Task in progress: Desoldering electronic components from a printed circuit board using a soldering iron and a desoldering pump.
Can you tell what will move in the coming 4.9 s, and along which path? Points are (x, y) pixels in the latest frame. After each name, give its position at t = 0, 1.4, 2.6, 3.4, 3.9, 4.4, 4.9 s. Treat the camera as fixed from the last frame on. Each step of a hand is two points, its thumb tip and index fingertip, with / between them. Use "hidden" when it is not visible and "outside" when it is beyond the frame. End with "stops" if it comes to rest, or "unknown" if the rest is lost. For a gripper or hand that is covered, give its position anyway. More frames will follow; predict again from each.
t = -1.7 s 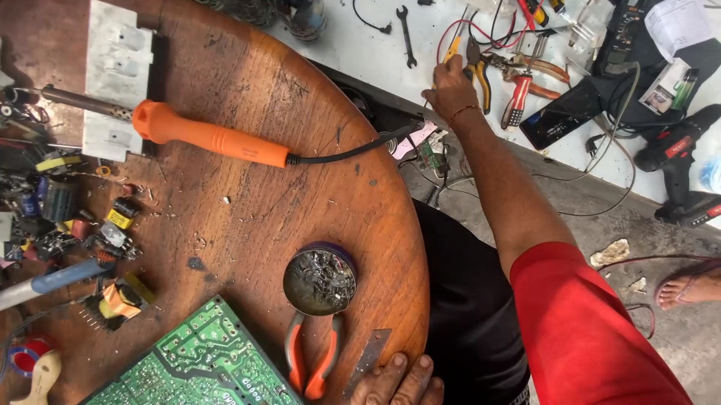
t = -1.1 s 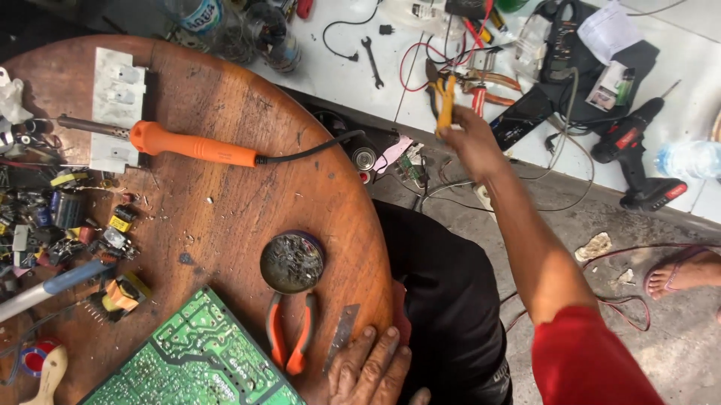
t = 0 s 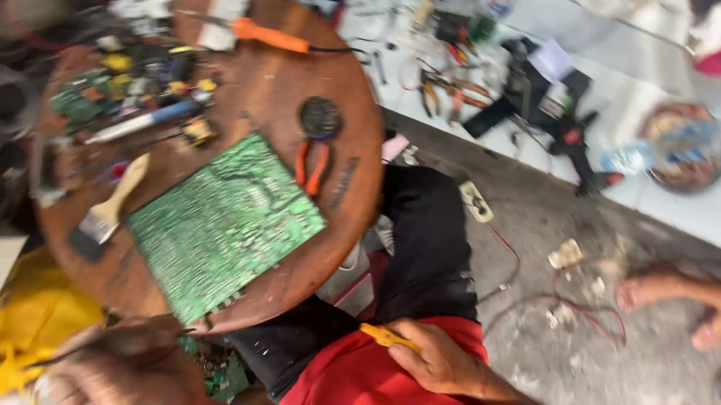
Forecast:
yellow-handled screwdriver: (383, 335) (361, 339) (354, 373) (344, 318) (318, 319) (308, 312) (250, 312)
large green and tan circuit board: (223, 227) (223, 227) (223, 227) (223, 227) (232, 225) (199, 243) (194, 245)
left hand: (119, 331)/(161, 344) (315, 395)/(319, 362) (343, 366)/(329, 356) (230, 330)/(155, 325) (229, 318)/(183, 301) (176, 345)/(136, 318) (189, 327)/(112, 321)
right hand: (392, 346)/(382, 333) (383, 325)/(380, 314) (359, 387)/(345, 366) (357, 332)/(350, 307) (335, 336)/(327, 314) (325, 328)/(330, 296) (267, 320)/(265, 304)

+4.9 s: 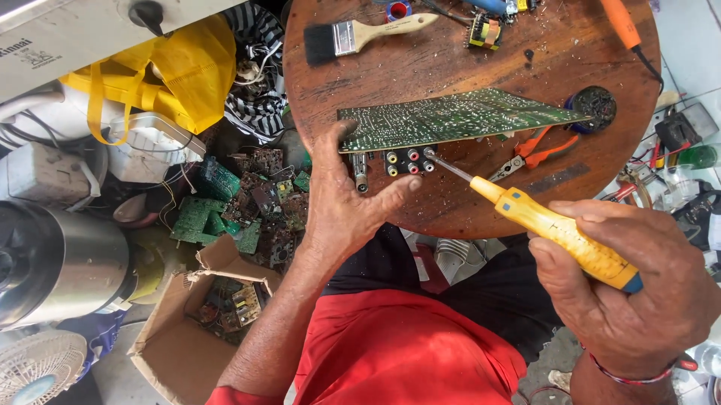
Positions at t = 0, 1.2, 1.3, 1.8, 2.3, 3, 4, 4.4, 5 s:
yellow-handled screwdriver: (536, 218) (487, 197) (482, 199) (489, 191) (495, 187) (505, 165) (472, 205) (482, 175) (483, 162)
large green and tan circuit board: (448, 121) (441, 121) (442, 121) (439, 124) (440, 123) (438, 123) (437, 122) (433, 124) (431, 126)
left hand: (411, 182)/(351, 124) (407, 179)/(359, 137) (406, 181)/(359, 137) (402, 185)/(358, 141) stops
right hand: (542, 236)/(587, 225) (469, 215)/(515, 181) (463, 220)/(507, 188) (472, 216)/(517, 175) (482, 207)/(517, 171) (491, 181)/(520, 144) (462, 222)/(507, 196) (475, 193)/(500, 147) (473, 175)/(503, 135)

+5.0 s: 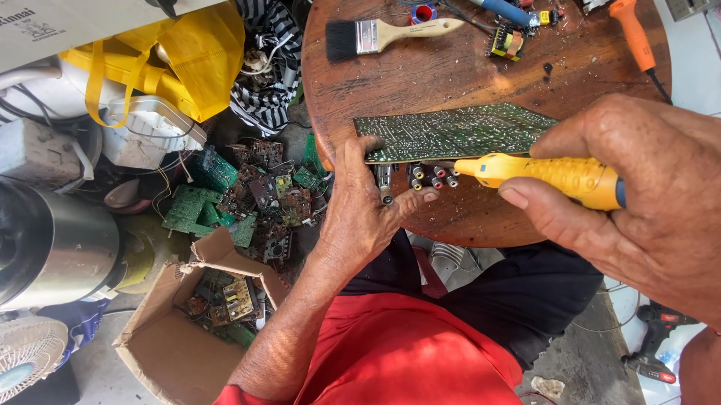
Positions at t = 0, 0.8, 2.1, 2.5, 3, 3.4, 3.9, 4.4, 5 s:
yellow-handled screwdriver: (525, 174) (515, 215) (441, 262) (419, 265) (414, 259) (427, 253) (430, 250) (426, 257) (427, 258)
large green and tan circuit board: (464, 133) (471, 132) (449, 131) (443, 122) (443, 122) (443, 122) (455, 115) (448, 118) (448, 119)
left hand: (430, 194)/(379, 143) (425, 189)/(376, 141) (408, 210)/(379, 163) (392, 219)/(344, 179) (422, 260)/(437, 268) (382, 209)/(342, 164) (393, 183)/(378, 151) (401, 200)/(385, 170) (392, 200)/(382, 174)
right hand: (515, 187)/(548, 149) (505, 239)/(551, 202) (431, 301)/(442, 264) (416, 307)/(419, 261) (411, 315)/(426, 284) (429, 303)/(446, 280) (423, 293)/(442, 276) (422, 292)/(429, 275) (424, 289)/(429, 273)

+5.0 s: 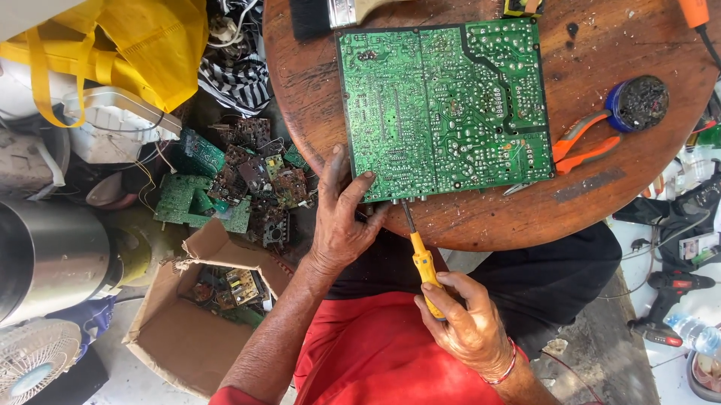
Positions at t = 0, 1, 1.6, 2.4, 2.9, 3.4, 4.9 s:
yellow-handled screwdriver: (425, 267) (670, 315) (599, 262) (495, 221) (634, 259) outside outside
large green and tan circuit board: (444, 111) (505, 186) (433, 162) (408, 146) (500, 130) outside outside
left hand: (384, 201)/(370, 176) (432, 245)/(381, 202) (317, 75)/(307, 115) (322, 89)/(307, 69) (291, 105)/(295, 101) (466, 97)/(464, 89) (586, 174)/(542, 170)
right hand: (422, 298)/(427, 287) outside (660, 298)/(688, 264) (523, 242)/(527, 219) (689, 314)/(696, 270) outside outside

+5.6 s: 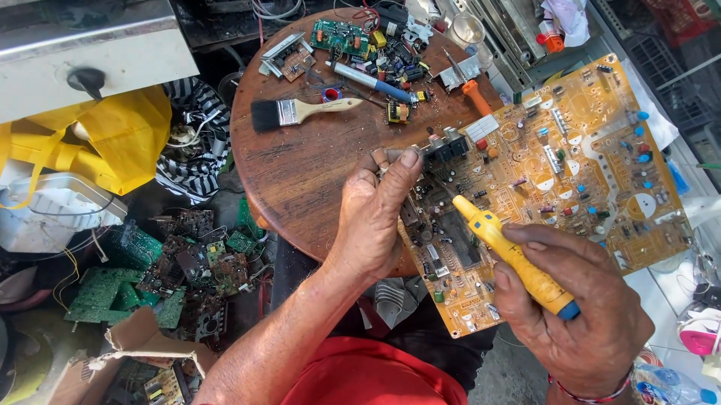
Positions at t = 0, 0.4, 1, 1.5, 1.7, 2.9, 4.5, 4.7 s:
yellow-handled screwdriver: (501, 243) (510, 248) (616, 273) (687, 327) (675, 338) (665, 342) hidden (588, 324)
large green and tan circuit board: (543, 194) (563, 189) (652, 228) (705, 258) (718, 265) (677, 248) (590, 215) (527, 174)
left hand: (411, 156)/(403, 155) (407, 154)/(422, 159) (465, 151)/(479, 162) (510, 168)/(514, 173) (514, 174)/(516, 176) (494, 177)/(490, 170) (461, 186)/(453, 158) (437, 223)/(420, 174)
right hand: (497, 270)/(533, 253) (505, 273)/(549, 256) (584, 305)/(621, 290) (630, 368)/(687, 343) (628, 383)/(672, 358) (627, 384)/(680, 367) unknown

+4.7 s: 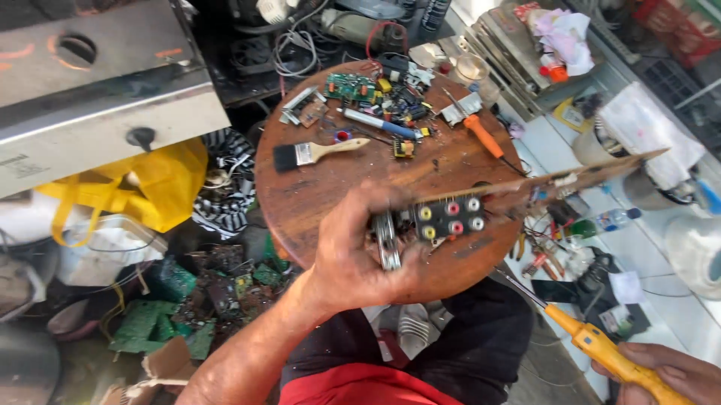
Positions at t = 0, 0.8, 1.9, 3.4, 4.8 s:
yellow-handled screwdriver: (597, 347) (435, 293) (441, 254) (451, 258) (451, 258)
large green and tan circuit board: (507, 197) (376, 220) (348, 209) (372, 225) (372, 225)
left hand: (420, 243)/(403, 200) (346, 286)/(352, 279) (335, 263)/(335, 250) (385, 347)/(412, 348) (390, 138)/(392, 133)
right hand: (639, 382)/(634, 355) (442, 304)/(448, 290) (462, 259)/(457, 246) unknown

